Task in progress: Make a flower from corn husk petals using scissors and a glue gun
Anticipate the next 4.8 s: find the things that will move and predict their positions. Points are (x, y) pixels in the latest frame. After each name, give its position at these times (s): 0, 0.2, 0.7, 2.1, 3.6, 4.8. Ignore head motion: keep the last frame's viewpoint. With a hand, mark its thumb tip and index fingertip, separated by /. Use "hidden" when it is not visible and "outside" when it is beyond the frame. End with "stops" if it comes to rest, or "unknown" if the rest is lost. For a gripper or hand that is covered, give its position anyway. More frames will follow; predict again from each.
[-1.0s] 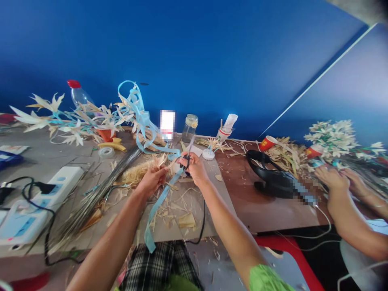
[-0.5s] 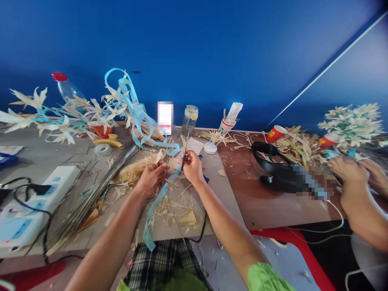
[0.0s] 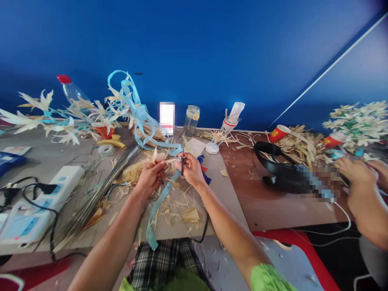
black-handled scissors: (182, 162) (180, 165) (181, 169) (180, 174) (183, 179) (180, 167)
right hand: (175, 164)/(179, 157) (176, 169)/(177, 162) (178, 177)/(180, 174) (182, 181)/(183, 180) (186, 188)/(184, 184) (178, 175)/(181, 165)

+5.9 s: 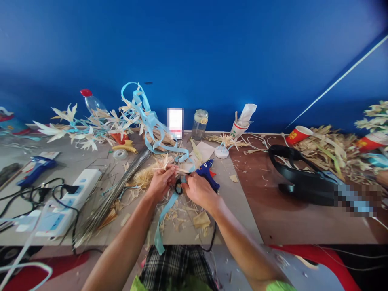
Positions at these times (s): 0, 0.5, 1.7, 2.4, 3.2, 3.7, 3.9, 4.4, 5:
corn husk flower on a wire stem: (170, 166) (171, 167) (177, 166) (166, 160) (183, 168) (180, 165) (181, 166) (183, 168) (183, 170)
left hand: (176, 168)/(178, 169) (175, 169)/(177, 170) (178, 174)/(178, 174) (169, 166)/(166, 168) (185, 177)/(185, 178) (182, 173)/(183, 174) (183, 173)/(183, 175) (185, 176)/(185, 181) (184, 176)/(184, 181)
right hand: (183, 184)/(186, 183) (182, 176)/(180, 171) (188, 172)/(188, 178) (165, 207)/(170, 211) (193, 168)/(191, 175) (196, 165)/(197, 173) (193, 167)/(194, 171) (191, 169)/(194, 175) (191, 171)/(194, 176)

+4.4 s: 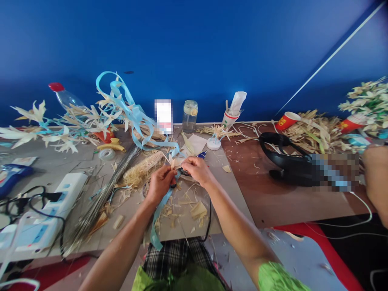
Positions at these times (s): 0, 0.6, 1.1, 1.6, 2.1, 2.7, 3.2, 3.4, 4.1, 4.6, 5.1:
corn husk flower on a wire stem: (173, 164) (174, 165) (175, 165) (173, 163) (174, 162) (175, 162) (170, 162) (170, 163) (171, 169) (174, 171) (178, 171)
left hand: (177, 172)/(177, 177) (175, 172)/(176, 177) (175, 172)/(174, 179) (173, 169)/(173, 177) (177, 170)/(177, 177) (175, 170)/(179, 175) (168, 166)/(177, 173) (168, 168)/(174, 175) (172, 176)/(170, 178) (174, 178)/(173, 179) (176, 179)/(174, 179)
right hand: (182, 164)/(185, 170) (182, 166)/(185, 171) (180, 168)/(182, 172) (179, 168)/(178, 170) (176, 166)/(176, 166) (179, 164)/(179, 167) (177, 165)/(177, 166) (176, 166)/(175, 169) (182, 165)/(181, 163) (184, 164)/(186, 169) (183, 159)/(187, 166)

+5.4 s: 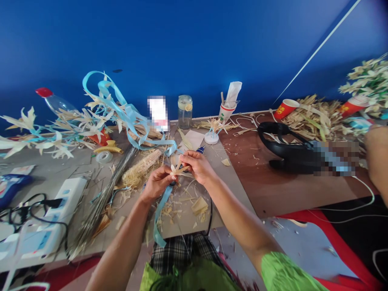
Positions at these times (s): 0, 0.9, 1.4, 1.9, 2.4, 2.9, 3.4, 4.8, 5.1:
blue glue gun: (200, 151) (198, 159) (196, 159) (200, 149) (195, 158) (194, 157) (192, 158) (190, 158) (189, 157)
corn husk flower on a wire stem: (176, 169) (159, 158) (157, 161) (154, 159) (148, 158) (150, 158) (152, 160) (155, 159) (156, 159)
left hand: (176, 177)/(174, 178) (161, 167)/(158, 167) (159, 169)/(158, 169) (156, 168)/(156, 168) (152, 166)/(153, 165) (152, 166)/(152, 166) (152, 168)/(153, 169) (155, 167)/(157, 166) (155, 167)/(156, 167)
right hand: (180, 157)/(185, 163) (197, 160)/(201, 159) (198, 168)/(202, 162) (204, 152)/(191, 153) (197, 168)/(187, 167) (197, 165)/(187, 164) (196, 167)/(187, 167) (191, 165)/(187, 170) (191, 165)/(187, 169)

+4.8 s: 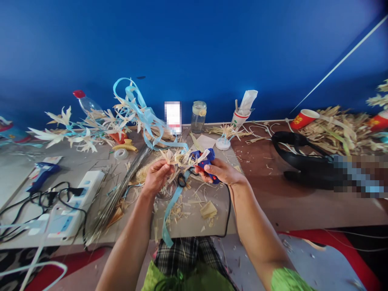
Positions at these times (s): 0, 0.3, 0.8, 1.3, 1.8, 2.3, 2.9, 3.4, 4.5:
right hand: (205, 167)/(200, 172) (205, 167)/(200, 171) (205, 166)/(199, 170) (207, 164)/(200, 169) (207, 165)/(200, 169) (208, 164)/(201, 169) (209, 166)/(201, 169) (209, 166)/(201, 170) (206, 156)/(210, 151)

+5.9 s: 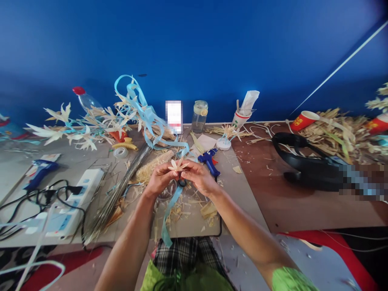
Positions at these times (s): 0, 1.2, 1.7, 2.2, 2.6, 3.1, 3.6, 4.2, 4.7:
corn husk flower on a wire stem: (177, 167) (178, 169) (178, 156) (182, 158) (183, 159) (184, 161) (182, 160) (181, 162) (180, 164)
left hand: (177, 173)/(176, 175) (181, 173)/(178, 173) (175, 164)/(178, 164) (179, 164)/(179, 165) (182, 165)/(184, 167) (186, 167)/(185, 169) (184, 165)/(181, 169) (184, 167)/(180, 170) (179, 170)/(178, 172)
right hand: (181, 174)/(176, 166) (180, 172)/(182, 171) (184, 164)/(185, 164) (190, 161)/(190, 155) (189, 162)/(187, 163) (188, 164)/(186, 165) (186, 169)/(186, 163) (184, 173)/(182, 173) (194, 167)/(188, 158)

